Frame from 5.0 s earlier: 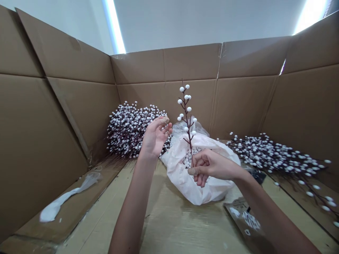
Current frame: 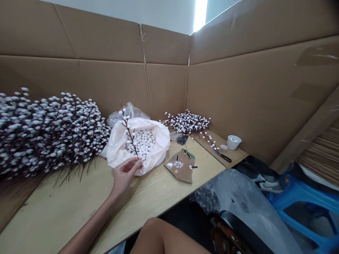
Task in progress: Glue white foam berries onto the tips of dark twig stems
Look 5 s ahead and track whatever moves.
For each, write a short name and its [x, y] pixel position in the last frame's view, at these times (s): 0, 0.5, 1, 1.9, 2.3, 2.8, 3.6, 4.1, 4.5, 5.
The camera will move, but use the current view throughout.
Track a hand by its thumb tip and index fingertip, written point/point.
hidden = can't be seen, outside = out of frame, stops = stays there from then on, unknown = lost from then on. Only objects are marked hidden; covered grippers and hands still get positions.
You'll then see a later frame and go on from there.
dark twig stem with white berries: [131, 137] [135, 140] [137, 143] [141, 149] [144, 148] stops
short black glue applicator stick: [194, 167] [194, 167] [194, 167] [194, 167] [194, 167] [195, 165] hidden hidden hidden [175, 167]

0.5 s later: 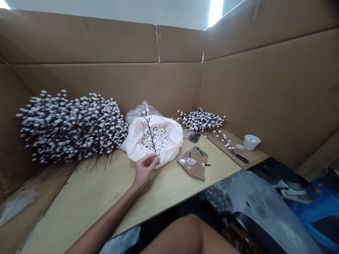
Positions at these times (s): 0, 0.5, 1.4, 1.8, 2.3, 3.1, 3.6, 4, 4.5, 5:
dark twig stem with white berries: [151, 134] [153, 137] [157, 143] [159, 142] [159, 142] [159, 139] [160, 139] [159, 140] [159, 139] [154, 139]
short black glue applicator stick: [207, 165] [207, 165] [207, 165] [207, 165] [207, 161] hidden hidden hidden [187, 162] [181, 150]

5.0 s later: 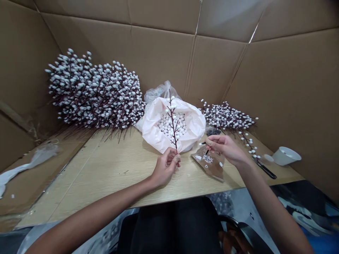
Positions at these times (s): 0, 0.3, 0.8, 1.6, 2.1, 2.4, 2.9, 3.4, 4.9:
dark twig stem with white berries: [173, 124] [164, 122] [166, 123] [168, 122] [167, 121] [167, 121] [168, 120] [175, 123] [175, 122]
short black glue applicator stick: [204, 143] [188, 128] [175, 134] [174, 135] [175, 135] [179, 132] [190, 119] stops
left hand: [181, 156]/[178, 157] [175, 151]/[173, 154] [174, 150]/[172, 152] [175, 151]/[172, 152] [175, 151]/[172, 152] [175, 151]/[172, 152] [175, 151]/[173, 153] [175, 154]/[175, 155] [174, 154]/[174, 155]
right hand: [205, 143]/[206, 145] [192, 127]/[190, 127] [179, 134]/[177, 132] [180, 137]/[177, 136] [180, 137]/[178, 136] [183, 133]/[181, 132] [194, 122]/[194, 119] [191, 121]/[191, 120] [194, 121]/[193, 119]

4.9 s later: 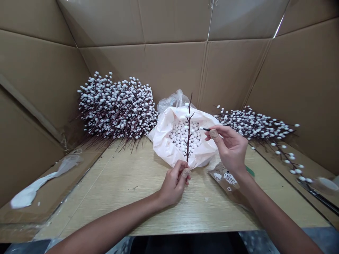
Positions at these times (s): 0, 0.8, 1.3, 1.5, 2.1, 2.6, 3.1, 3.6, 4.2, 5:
dark twig stem with white berries: [189, 132] [199, 135] [198, 134] [198, 134] [202, 136] [208, 141] [212, 147] [212, 146] [210, 141] [203, 135]
short black glue applicator stick: [206, 130] [219, 120] [218, 121] [220, 120] [239, 114] [255, 107] [257, 108] [256, 110] [252, 110] [254, 179]
left hand: [189, 169]/[189, 171] [191, 171]/[191, 175] [192, 171]/[191, 176] [192, 171]/[191, 176] [192, 172]/[192, 177] [193, 173]/[193, 179] [193, 176]/[195, 180] [193, 175]/[195, 180] [193, 173]/[193, 178] [195, 174]/[195, 173]
right hand: [211, 132]/[211, 129] [224, 126]/[225, 121] [223, 125]/[223, 121] [224, 125]/[225, 121] [245, 118]/[245, 115] [262, 112]/[261, 109] [265, 112]/[264, 109] [263, 112]/[261, 110] [258, 112]/[258, 109] [266, 181]/[253, 180]

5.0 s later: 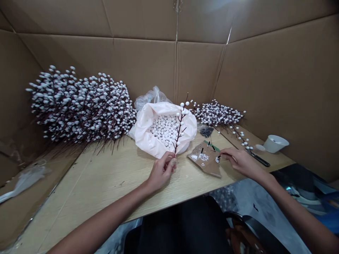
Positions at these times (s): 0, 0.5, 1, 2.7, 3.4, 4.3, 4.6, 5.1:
dark twig stem with white berries: [180, 127] [180, 127] [180, 126] [172, 126] [169, 122] [165, 116] [158, 103] [143, 45]
short black glue applicator stick: [219, 156] [221, 156] [222, 160] [223, 164] [223, 164] [223, 164] [223, 164] hidden

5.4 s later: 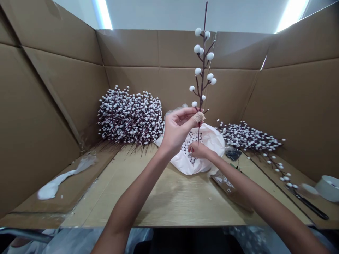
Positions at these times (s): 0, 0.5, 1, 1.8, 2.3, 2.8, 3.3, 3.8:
dark twig stem with white berries: [203, 76] [195, 81] [200, 85] [207, 83] [207, 81] [206, 82] [206, 83] [187, 84]
white foam berry: hidden [201, 118] [215, 106] [210, 110] [208, 110] [207, 111] [204, 111] [197, 102]
left hand: [203, 116]/[201, 114] [199, 113]/[196, 111] [203, 116]/[200, 113] [206, 120]/[202, 115] [209, 117]/[203, 114] [208, 116]/[202, 114] [206, 117]/[203, 115] [195, 110]/[189, 107]
right hand: [185, 144]/[186, 147] [204, 117]/[202, 117] [218, 106]/[216, 108] [213, 110]/[209, 109] [210, 110]/[208, 109] [208, 111]/[207, 111] [206, 111]/[203, 111] [198, 124]/[191, 117]

